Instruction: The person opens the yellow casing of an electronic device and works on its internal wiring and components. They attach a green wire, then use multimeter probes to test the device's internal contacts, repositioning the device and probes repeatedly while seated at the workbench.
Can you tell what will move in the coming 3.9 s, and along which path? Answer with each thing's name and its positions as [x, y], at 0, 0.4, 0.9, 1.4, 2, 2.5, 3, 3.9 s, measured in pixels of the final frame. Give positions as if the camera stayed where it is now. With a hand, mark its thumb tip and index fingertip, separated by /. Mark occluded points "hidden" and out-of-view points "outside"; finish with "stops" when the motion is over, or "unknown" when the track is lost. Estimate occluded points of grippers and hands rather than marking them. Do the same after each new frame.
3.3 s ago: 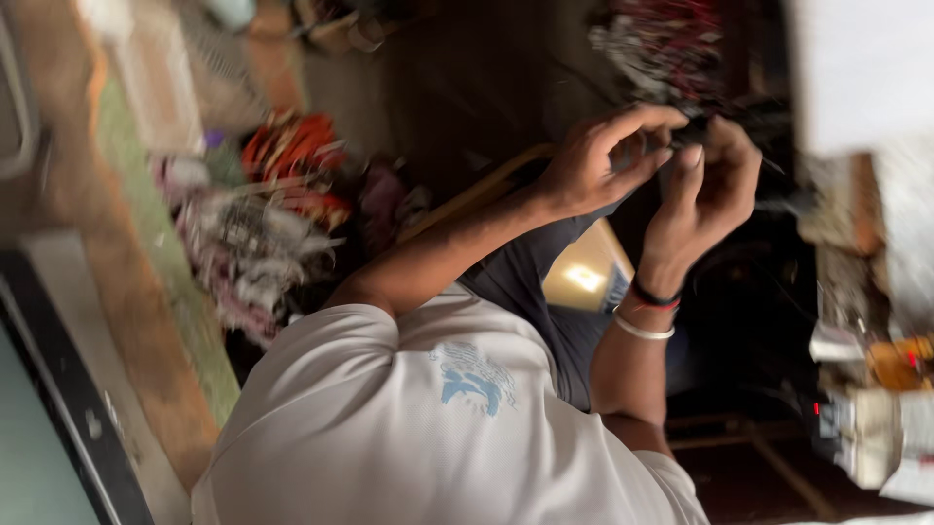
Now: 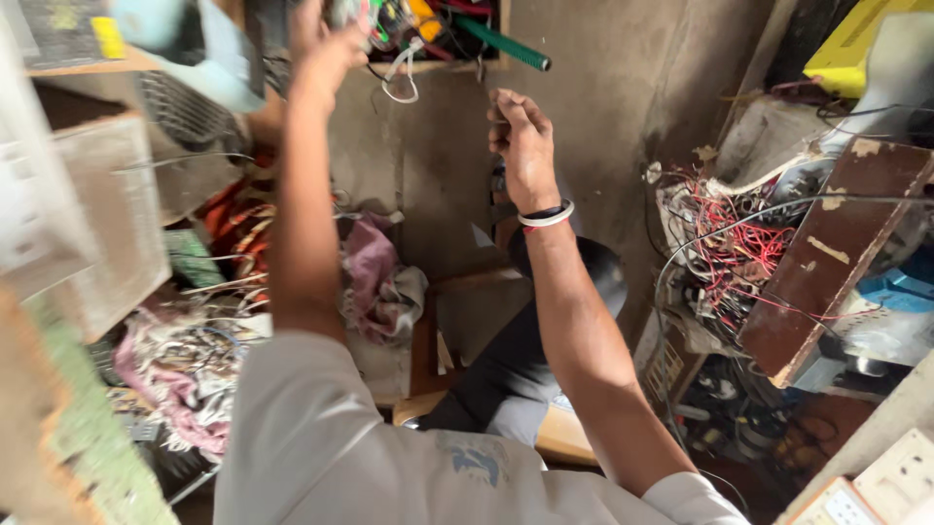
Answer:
grey digital multimeter: hidden [512, 259] [626, 434] outside outside outside outside outside
black test probe with black lead: hidden hidden [673, 503] outside hidden hidden hidden hidden
right hand: [497, 67]/[480, 67] [539, 215]/[481, 218] [689, 506]/[674, 493] outside outside outside outside outside

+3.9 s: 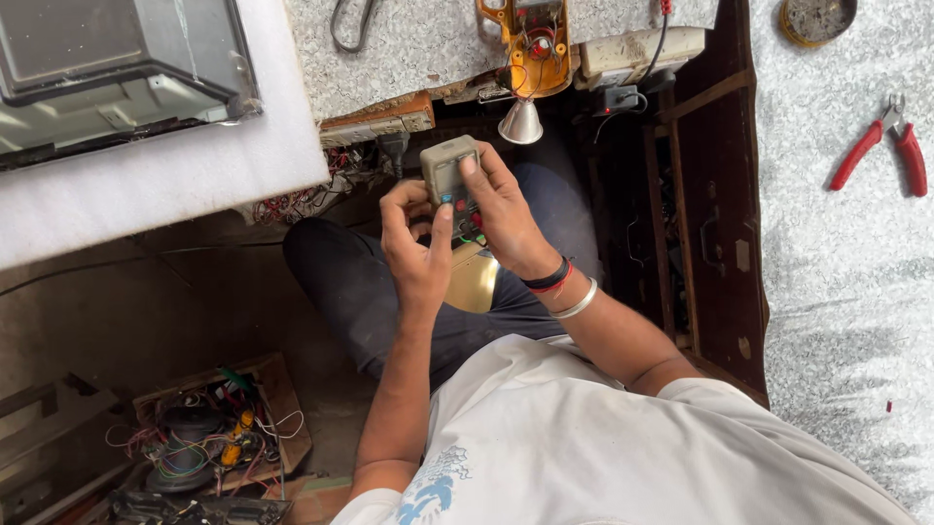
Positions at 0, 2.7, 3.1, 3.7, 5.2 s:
grey digital multimeter: [454, 187] hidden [396, 37] stops
right hand: [469, 160]/[449, 153] [474, 221]/[464, 210] [483, 208]/[471, 211] [556, 217]/[559, 219] [586, 211]/[597, 179]

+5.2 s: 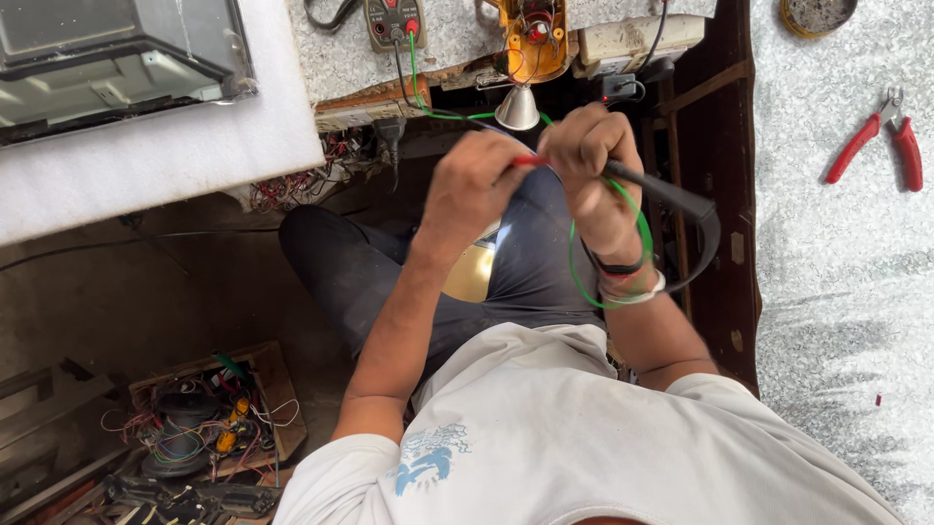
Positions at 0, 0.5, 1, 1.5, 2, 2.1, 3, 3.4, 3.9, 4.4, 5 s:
red test probe with green lead: [528, 160] [388, 113] [447, 47] [456, 51] [466, 61] stops
black test probe with black lead: [649, 185] [700, 74] outside [635, 4] stops
left hand: [530, 168]/[524, 144] [417, 85]/[408, 46] [478, 33]/[490, 16] [487, 36]/[500, 16] [495, 41]/[506, 20] [496, 40]/[507, 20] [497, 42]/[504, 13] stops
right hand: [578, 195]/[592, 165] [722, 58]/[682, 57] outside outside outside/[602, 1] outside stops

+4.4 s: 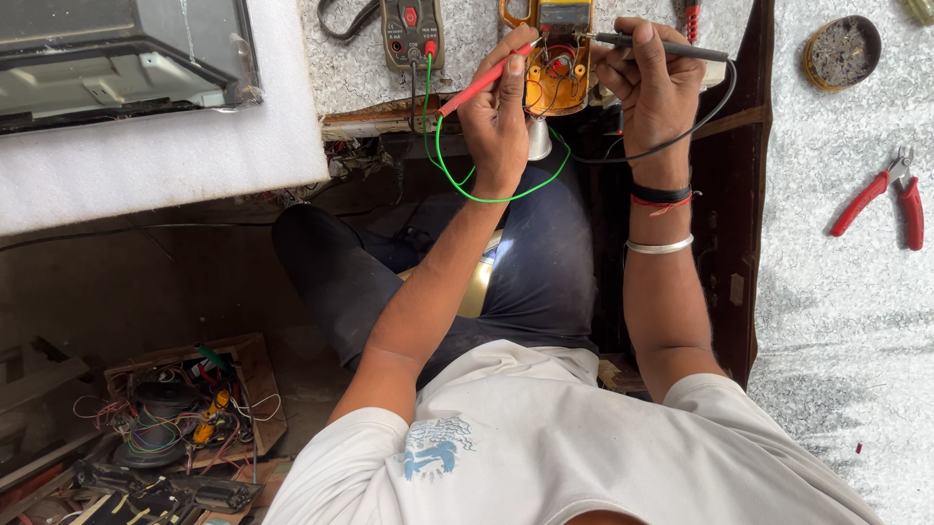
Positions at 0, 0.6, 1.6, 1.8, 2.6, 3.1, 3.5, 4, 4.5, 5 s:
red test probe with green lead: [485, 80] [484, 79] [494, 66] [490, 64] [478, 58] [489, 63] [483, 62] [477, 49] [483, 60] [492, 73]
black test probe with black lead: [661, 47] [661, 47] [653, 23] [648, 47] [628, 147] [663, 110] [701, 71] [677, 46] stops
left hand: [516, 63]/[525, 35] [516, 62]/[525, 34] [527, 53]/[538, 27] [527, 52]/[537, 28] [512, 48]/[525, 28] [524, 49]/[534, 21] [526, 50]/[529, 26] [519, 43]/[528, 26] [525, 54]/[534, 34] [533, 59]/[539, 36]
right hand: [647, 32]/[623, 24] [646, 31]/[622, 25] [636, 12]/[633, 14] [646, 8]/[635, 16] [609, 130]/[640, 133] [650, 6]/[667, 18] [678, 51]/[659, 42] [653, 29]/[631, 34] [651, 34]/[626, 34] [653, 37]/[629, 30]

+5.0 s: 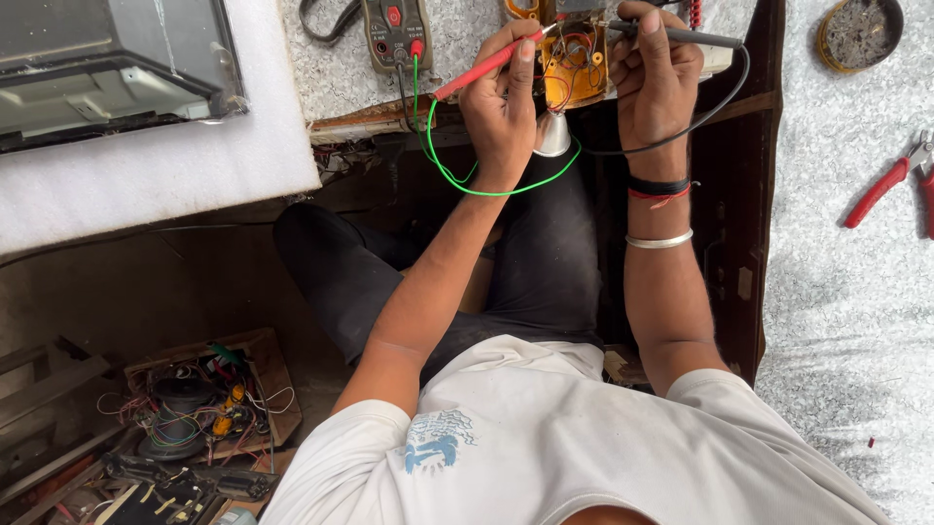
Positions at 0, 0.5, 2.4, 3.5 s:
red test probe with green lead: [485, 67] [488, 69] [493, 178] [488, 175]
black test probe with black lead: [676, 34] [674, 38] hidden [657, 154]
left hand: [527, 51]/[532, 26] [529, 54]/[533, 30] [532, 135]/[518, 132] [551, 125]/[526, 157]

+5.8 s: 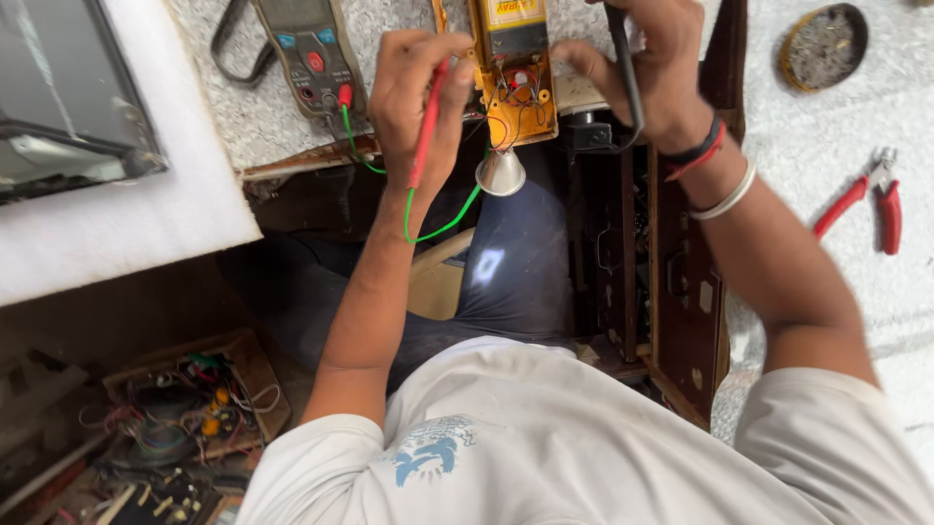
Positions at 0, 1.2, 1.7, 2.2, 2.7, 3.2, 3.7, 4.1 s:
red test probe with green lead: [428, 125] [437, 128] [475, 142] [467, 167] [463, 147] [454, 138] [452, 147] [413, 185]
black test probe with black lead: hidden [585, 69] [583, 76] [544, 120] [552, 109] [578, 117] [606, 124] [629, 131]
open yellow torch casing: [515, 66] [516, 79] [520, 79] [508, 87] [517, 90] stops
left hand: [472, 61]/[460, 47] [496, 78]/[476, 73] [514, 86]/[493, 86] [504, 98]/[499, 81] [520, 89]/[509, 76] [507, 79]/[505, 74] [509, 90]/[506, 77] [425, 159]/[445, 63]

